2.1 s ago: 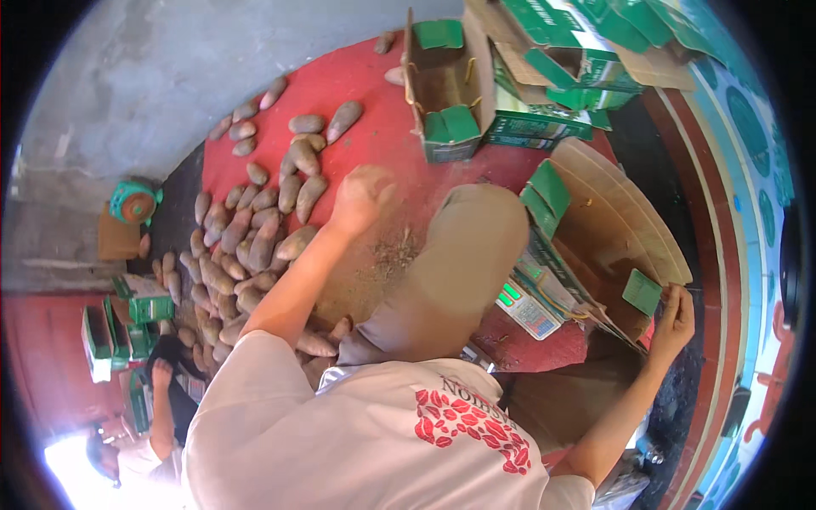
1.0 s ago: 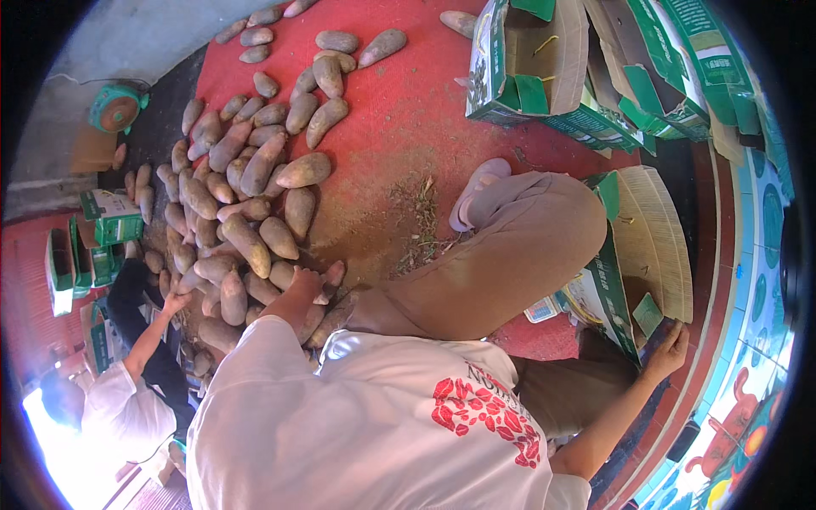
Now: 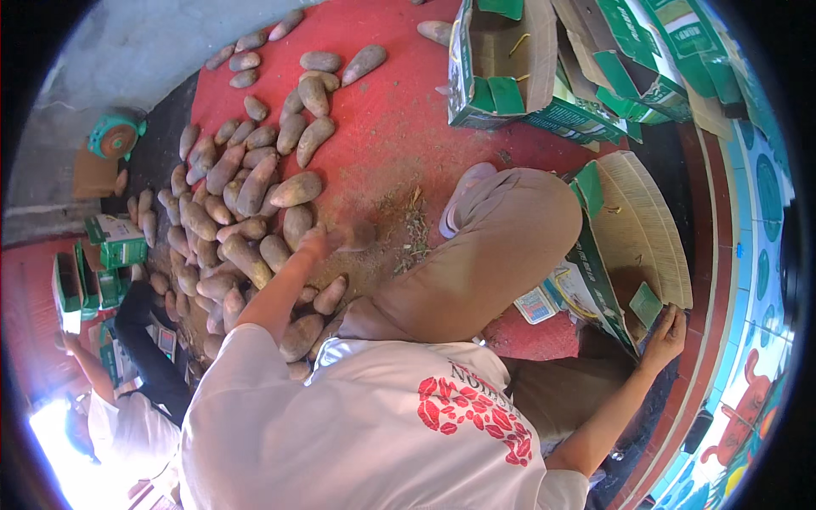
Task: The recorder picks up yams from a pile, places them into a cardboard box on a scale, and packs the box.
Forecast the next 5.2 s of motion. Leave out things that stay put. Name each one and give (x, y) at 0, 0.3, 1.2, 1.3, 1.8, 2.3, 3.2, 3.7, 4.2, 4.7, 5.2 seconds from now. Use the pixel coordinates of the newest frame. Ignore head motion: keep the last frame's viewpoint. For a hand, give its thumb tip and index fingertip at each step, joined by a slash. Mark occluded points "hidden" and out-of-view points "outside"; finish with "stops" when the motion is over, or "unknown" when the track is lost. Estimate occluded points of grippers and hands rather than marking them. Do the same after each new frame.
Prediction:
large thick yam: (347, 237) (353, 236) (597, 150) (625, 193) (596, 242) hidden hidden hidden hidden hidden hidden
small reddish yam: (330, 295) (330, 295) (330, 295) (330, 295) (330, 295) (330, 295) (330, 295) (344, 293) (354, 307) (357, 269) (361, 219)
left hand: (343, 241)/(332, 227) (348, 250)/(341, 237) (568, 170)/(548, 136) (598, 210)/(598, 160) (598, 244)/(595, 223) (611, 247)/(594, 231) (336, 268)/(333, 258) (346, 307)/(356, 280) (348, 301)/(351, 289) (349, 312)/(346, 302) (362, 219)/(347, 212)
right hand: (676, 310)/(674, 306) (677, 311)/(674, 308) (611, 324)/(621, 308) (614, 319)/(617, 306) (623, 309)/(620, 299) (625, 305)/(623, 298) (623, 307)/(630, 300) (626, 304)/(634, 299) (627, 304)/(638, 303) (622, 301)/(635, 296) (617, 304)/(628, 299)

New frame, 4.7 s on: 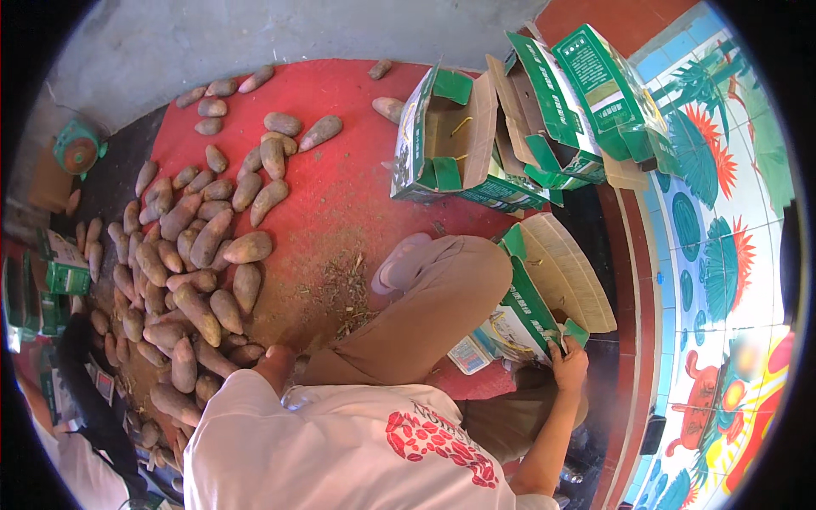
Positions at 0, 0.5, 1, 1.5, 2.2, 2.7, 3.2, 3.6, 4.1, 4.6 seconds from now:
small reddish yam: (307, 327) (317, 279) (525, 223) (553, 299) hidden hidden hidden hidden hidden hidden
plump brown yam: (184, 365) (184, 365) (184, 365) (184, 365) (184, 365) (184, 365) (183, 367) (183, 368) (183, 370) (221, 352)
left hand: (293, 370)/(290, 360) (315, 280)/(302, 271) (494, 222)/(489, 193) (544, 298)/(553, 279) (305, 234)/(304, 230) (235, 353)/(230, 332) (194, 320)/(184, 301) (196, 348)/(184, 320) (193, 340)/(187, 335) (231, 334)/(217, 321)
right hand: (555, 344)/(566, 339) (550, 348)/(560, 343) (546, 349)/(551, 343) (547, 349)/(550, 339) (551, 346)/(555, 340) (558, 348)/(562, 343) (562, 343)/(565, 338) (562, 346)/(566, 339) (563, 347)/(567, 345) (558, 350)/(564, 350)

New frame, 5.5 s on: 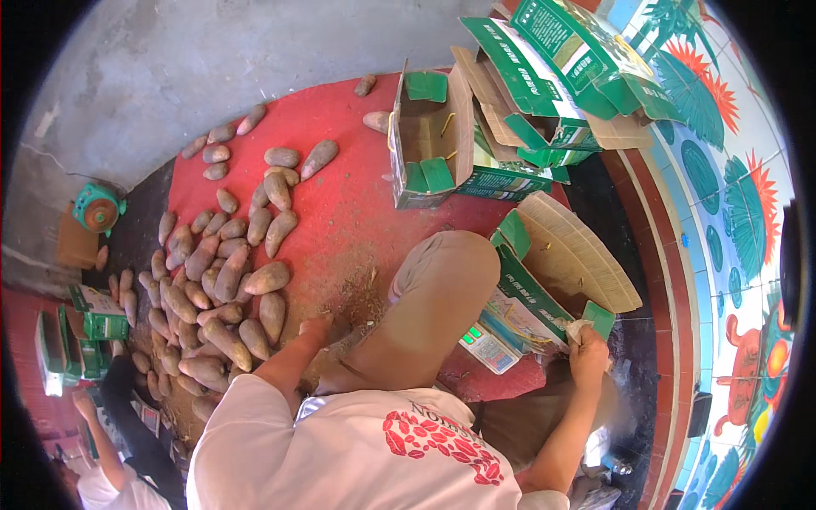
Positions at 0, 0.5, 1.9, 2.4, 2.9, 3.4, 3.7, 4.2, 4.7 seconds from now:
plump brown yam: (334, 328) (329, 268) hidden hidden hidden hidden hidden hidden hidden
oval brown yam: (255, 338) (255, 338) (255, 338) (255, 338) (255, 338) (255, 338) (266, 345) (293, 355) (349, 223)
left hand: (330, 346)/(330, 323) (321, 288)/(309, 257) (472, 200)/(477, 189) (270, 347)/(258, 334) (251, 344)/(246, 318) (262, 343)/(256, 323) (279, 358)/(266, 333) (309, 365)/(294, 341) (351, 225)/(329, 203)

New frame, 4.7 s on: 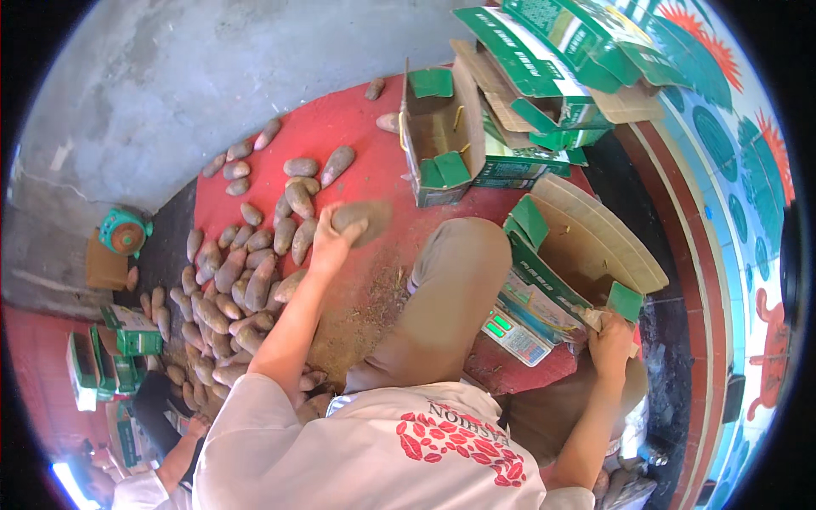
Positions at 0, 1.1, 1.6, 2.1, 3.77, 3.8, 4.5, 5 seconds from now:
long reddish-brown yam: hidden hidden hidden (365, 366) (358, 346) (359, 334) (378, 174) (585, 253)
left hand: (368, 225)/(346, 206) (471, 214)/(470, 183) (351, 370)/(351, 359) (372, 394)/(374, 390) (358, 352)/(351, 331) (356, 344)/(346, 321) (347, 179)/(324, 168) (565, 228)/(548, 199)

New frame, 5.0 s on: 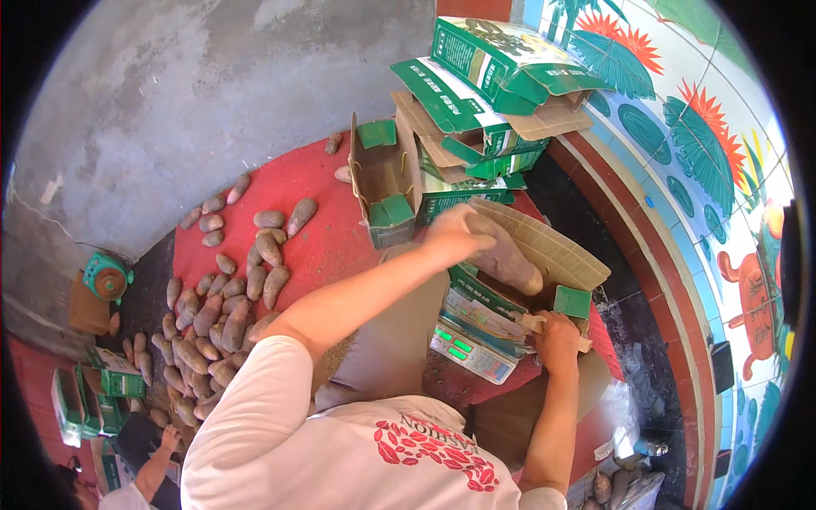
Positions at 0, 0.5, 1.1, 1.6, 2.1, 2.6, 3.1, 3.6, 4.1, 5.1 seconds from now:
long reddish-brown yam: (501, 255) (504, 283) stops
long yellowish yam: (230, 379) (230, 379) (230, 379) (238, 381) (244, 389) (259, 388) (287, 388) (312, 360) (314, 336) (308, 266)
left hand: (495, 243)/(479, 220) (504, 245)/(502, 224) (288, 341)/(281, 333) (254, 382)/(237, 364) (249, 392)/(231, 369) (261, 394)/(238, 377) (294, 397)/(275, 384) (313, 372)/(298, 357) (320, 355)/(307, 337) (284, 276)/(279, 272)
right hand: (540, 330)/(541, 320) (544, 330)/(546, 319) (552, 325)/(553, 314) (558, 327)/(562, 314) (566, 327)/(567, 313) (569, 330)/(571, 314) (564, 328)/(566, 314) (543, 331)/(545, 322) (541, 335)/(543, 324) (534, 337)/(538, 331)

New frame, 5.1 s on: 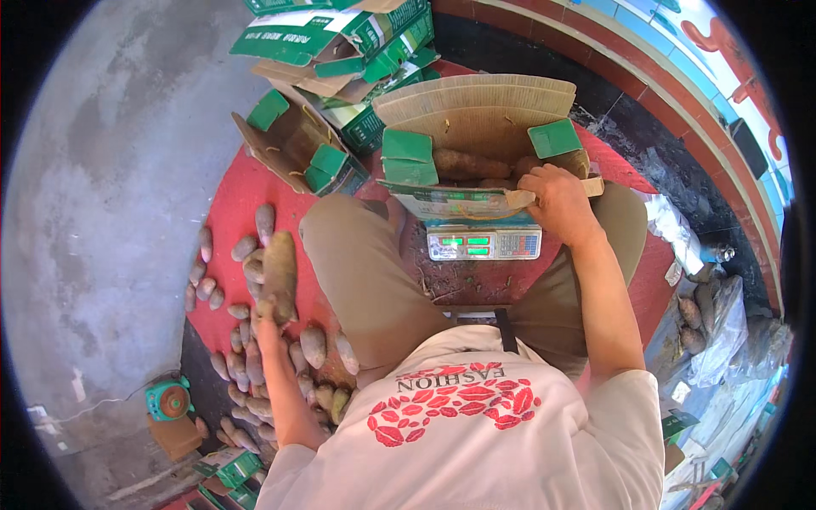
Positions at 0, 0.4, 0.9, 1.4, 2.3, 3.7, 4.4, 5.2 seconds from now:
long yellowish yam: (279, 277) (323, 167) (487, 160) hidden hidden (439, 185) (439, 185) hidden
tapered brown yam: (345, 353) hidden hidden hidden (354, 349) (355, 346) (369, 330) (341, 339)
left hand: (272, 298)/(268, 297) (288, 201)/(277, 184) (461, 163)/(445, 130) (285, 206)/(282, 197) (363, 344)/(346, 331) (356, 334)/(340, 326) (379, 348)/(356, 326) (332, 331)/(325, 335)
right hand: (531, 202)/(532, 194) (522, 198)/(523, 191) (519, 194)/(522, 190) (522, 195)/(520, 187) (561, 162)/(562, 155) (515, 178)/(518, 168) (526, 197)/(518, 180) (585, 150)/(587, 132)

